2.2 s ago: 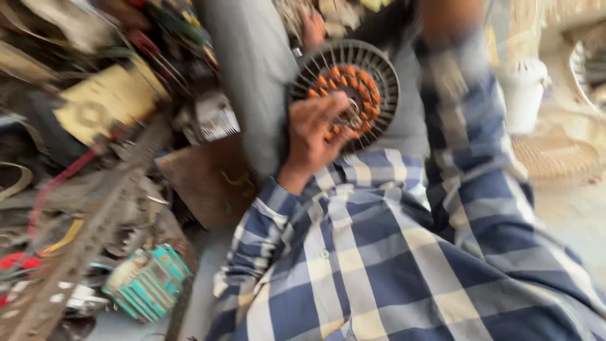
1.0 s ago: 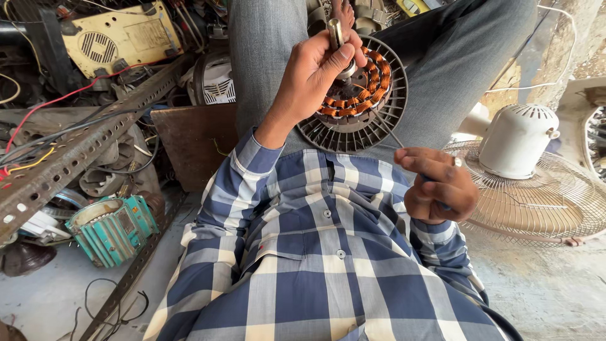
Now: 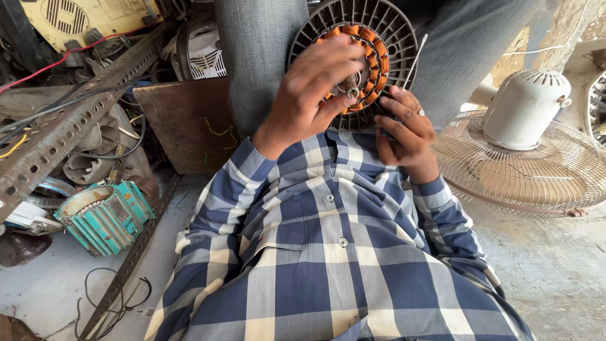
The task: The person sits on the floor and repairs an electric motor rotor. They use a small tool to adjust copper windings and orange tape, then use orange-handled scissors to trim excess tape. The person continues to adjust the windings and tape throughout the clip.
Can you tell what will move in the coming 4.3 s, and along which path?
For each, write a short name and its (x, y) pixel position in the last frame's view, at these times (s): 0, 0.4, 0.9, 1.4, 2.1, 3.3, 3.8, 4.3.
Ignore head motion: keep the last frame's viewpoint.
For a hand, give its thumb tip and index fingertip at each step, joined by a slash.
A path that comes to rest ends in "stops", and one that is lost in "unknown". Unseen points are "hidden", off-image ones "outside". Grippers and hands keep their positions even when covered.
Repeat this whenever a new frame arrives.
blue-handled screwdriver: (407, 78) (399, 80) (402, 74) (403, 73) (398, 78) (401, 99) stops
left hand: (355, 100)/(353, 71) (353, 119)/(352, 97) (350, 110)/(352, 100) (351, 107)/(346, 105) (346, 100)/(347, 91) (351, 115)/(344, 110) (353, 113)/(351, 111) (351, 113)/(346, 111)
right hand: (385, 127)/(381, 118) (369, 111)/(370, 102) (363, 108)/(366, 102) (360, 113)/(364, 103) (365, 107)/(370, 105) (383, 106)/(388, 102) (380, 108)/(384, 105) (420, 61)/(428, 51)

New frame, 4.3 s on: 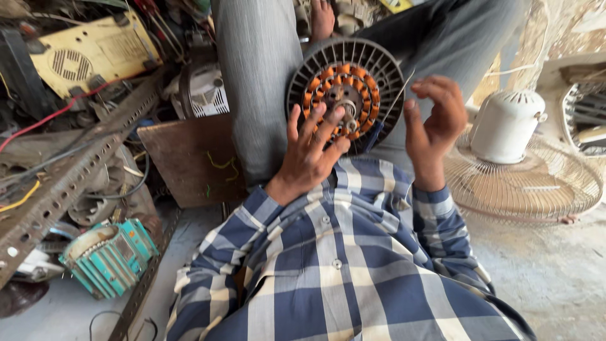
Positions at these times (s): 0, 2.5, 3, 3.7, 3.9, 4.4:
motor rotor with copper windings: (341, 102) (354, 119) stops
left hand: (346, 145)/(342, 143) outside outside outside outside outside
right hand: (404, 98)/(411, 90) outside (415, 113)/(423, 115) outside outside outside

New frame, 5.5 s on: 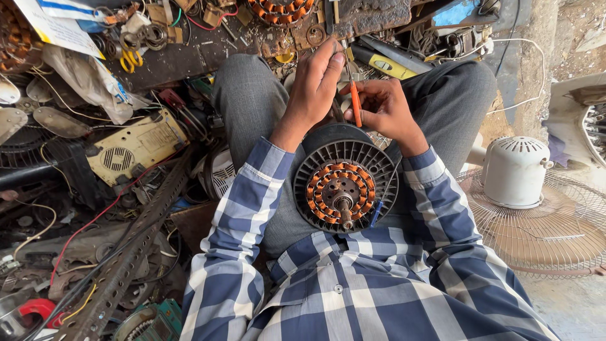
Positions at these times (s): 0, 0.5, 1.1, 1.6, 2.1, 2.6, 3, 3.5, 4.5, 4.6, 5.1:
motor rotor with copper windings: (341, 193) (341, 193) (341, 193) (341, 193) (341, 193) (341, 193) (341, 193) (356, 180) (349, 176) stops
orange-handled scissors: (354, 93) (351, 93) (352, 93) (376, 5) (363, 16) hidden hidden hidden hidden hidden hidden
left hand: (340, 54)/(336, 64) (339, 52)/(336, 61) (346, 48)/(348, 54) outside (225, 64)/(234, 60) (354, 271)/(350, 270) (356, 234)/(345, 211) (373, 213)/(367, 198) (365, 206)/(368, 201) stops
right hand: (344, 116)/(342, 95) (345, 114)/(347, 103) (345, 110)/(349, 99) (378, 23)/(388, 4) unknown

